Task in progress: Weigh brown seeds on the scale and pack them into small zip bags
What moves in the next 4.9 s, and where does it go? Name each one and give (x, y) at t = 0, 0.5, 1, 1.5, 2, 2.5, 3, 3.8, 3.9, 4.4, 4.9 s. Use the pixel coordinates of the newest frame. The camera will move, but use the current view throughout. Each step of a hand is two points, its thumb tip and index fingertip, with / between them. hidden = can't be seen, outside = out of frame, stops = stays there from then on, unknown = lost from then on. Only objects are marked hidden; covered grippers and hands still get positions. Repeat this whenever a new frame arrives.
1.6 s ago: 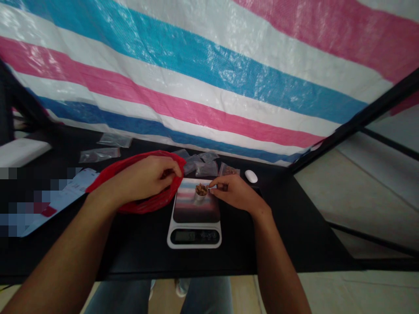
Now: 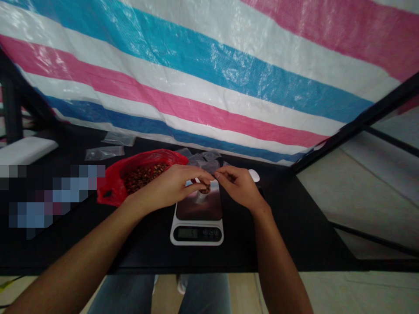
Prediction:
small clear cup: (204, 192) (204, 192) (204, 192) (204, 192) (204, 192) (204, 192) (204, 190) (208, 185) (208, 184) (211, 184) (208, 182)
small clear zip bag: hidden hidden (213, 168) (210, 169) (205, 164) (186, 172) (184, 183) (188, 183) (187, 183) (191, 184) (192, 182)
portion of brown seeds: (204, 189) (204, 189) (204, 189) (204, 189) (204, 189) (204, 189) (203, 187) (204, 185) (204, 184) (205, 184) (193, 182)
left hand: (207, 185)/(213, 184) (210, 189)/(215, 185) (204, 173)/(210, 170) (200, 168)/(205, 167) (210, 182)/(213, 149) (194, 177)/(199, 158) (186, 193)/(191, 175) (191, 189)/(199, 179) (192, 188)/(199, 180) (198, 193)/(201, 184) (202, 192)/(201, 181)
right hand: (216, 174)/(212, 179) (216, 174)/(213, 179) (225, 168)/(219, 163) (221, 173)/(212, 167) (214, 170)/(206, 163) (216, 176)/(212, 161) (205, 199)/(205, 184) (205, 192)/(202, 182) (205, 192)/(202, 182) (207, 191)/(199, 182) (205, 187)/(202, 180)

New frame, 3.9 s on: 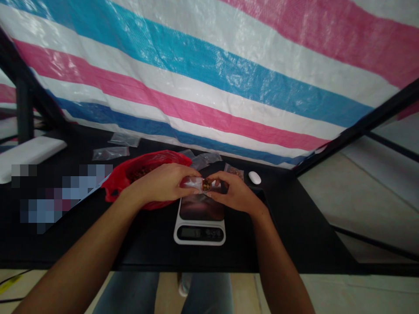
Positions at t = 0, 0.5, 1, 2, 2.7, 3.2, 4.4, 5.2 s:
small clear cup: (211, 185) (214, 186) (211, 183) (211, 171) (209, 190) hidden (202, 192) (202, 192)
small clear zip bag: (192, 183) (196, 184) (197, 182) (197, 173) (194, 171) (201, 183) (221, 165) (222, 167)
portion of brown seeds: (208, 185) (208, 185) (197, 183) (196, 176) (192, 174) (197, 186) (216, 168) (218, 170)
left hand: (195, 189)/(202, 181) (201, 194)/(205, 185) (205, 193)/(204, 182) (204, 182)/(208, 162) (200, 180)/(205, 157) (207, 191)/(214, 166) unknown
right hand: (208, 193)/(205, 183) (210, 192)/(202, 183) (209, 188)/(205, 181) (216, 180)/(213, 162) (212, 197)/(212, 196) (213, 178)/(206, 177) (228, 166)/(230, 165) (232, 165)/(233, 164)

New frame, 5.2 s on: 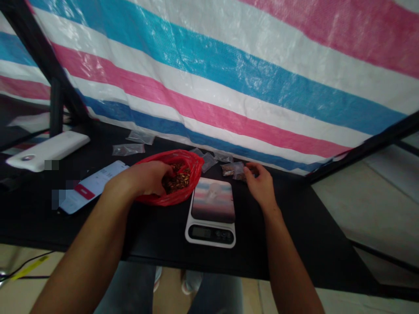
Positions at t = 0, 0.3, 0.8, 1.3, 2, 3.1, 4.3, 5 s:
pinch of brown seeds: hidden hidden (177, 173) (186, 169) (218, 188) hidden hidden hidden
left hand: (161, 193)/(173, 181) (166, 183)/(173, 181) (178, 175)/(182, 176) (190, 172)/(194, 175) (222, 187)/(226, 190) (181, 175)/(185, 176) unknown
right hand: (245, 167)/(245, 166) (243, 168)/(243, 167) (242, 169)/(240, 169) (240, 169)/(237, 171) (239, 169)/(236, 171) (242, 247)/(235, 245) (224, 187)/(220, 188) (242, 161)/(237, 177)

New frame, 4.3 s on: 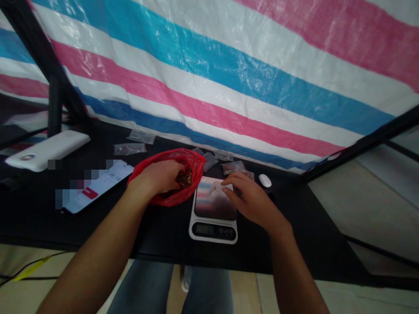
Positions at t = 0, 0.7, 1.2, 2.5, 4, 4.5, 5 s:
portion of brown seeds: hidden (185, 172) (214, 181) (220, 186) (215, 189) stops
right hand: (226, 185)/(222, 186) (243, 160)/(238, 175) (239, 163)/(236, 178) (235, 164)/(235, 180) (233, 167)/(231, 169) (233, 169)/(230, 171) (230, 172)/(227, 174)

